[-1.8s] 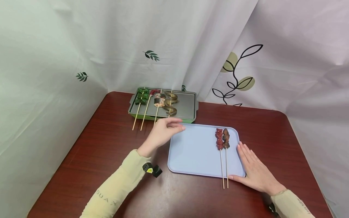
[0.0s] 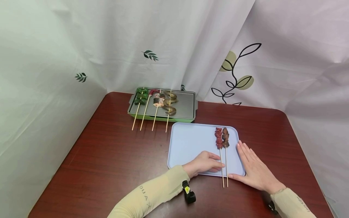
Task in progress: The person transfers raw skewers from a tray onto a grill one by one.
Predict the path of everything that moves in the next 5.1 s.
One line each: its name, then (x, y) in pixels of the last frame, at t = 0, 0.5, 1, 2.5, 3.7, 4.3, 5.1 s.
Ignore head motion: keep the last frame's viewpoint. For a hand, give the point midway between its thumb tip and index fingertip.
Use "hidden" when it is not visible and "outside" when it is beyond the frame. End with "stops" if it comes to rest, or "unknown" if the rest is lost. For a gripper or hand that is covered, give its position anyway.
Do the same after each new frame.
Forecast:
red meat skewer: (219, 145) (218, 143) (218, 143) (189, 112) (180, 104) stops
left hand: (222, 165) (222, 164) (220, 163) (187, 133) (178, 118) (176, 119) (193, 132)

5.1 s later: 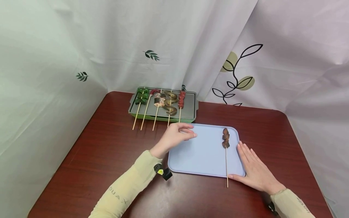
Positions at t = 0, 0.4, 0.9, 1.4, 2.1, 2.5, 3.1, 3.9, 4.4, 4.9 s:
brown meat skewer: (226, 144) (226, 144) (226, 144) (226, 144) (226, 143) (226, 143) (225, 132) (202, 108) (190, 102) (186, 103)
left hand: (193, 132) (204, 147) (222, 161) (228, 164) (228, 164) (227, 164) (223, 155) (200, 131) (188, 122) (183, 121)

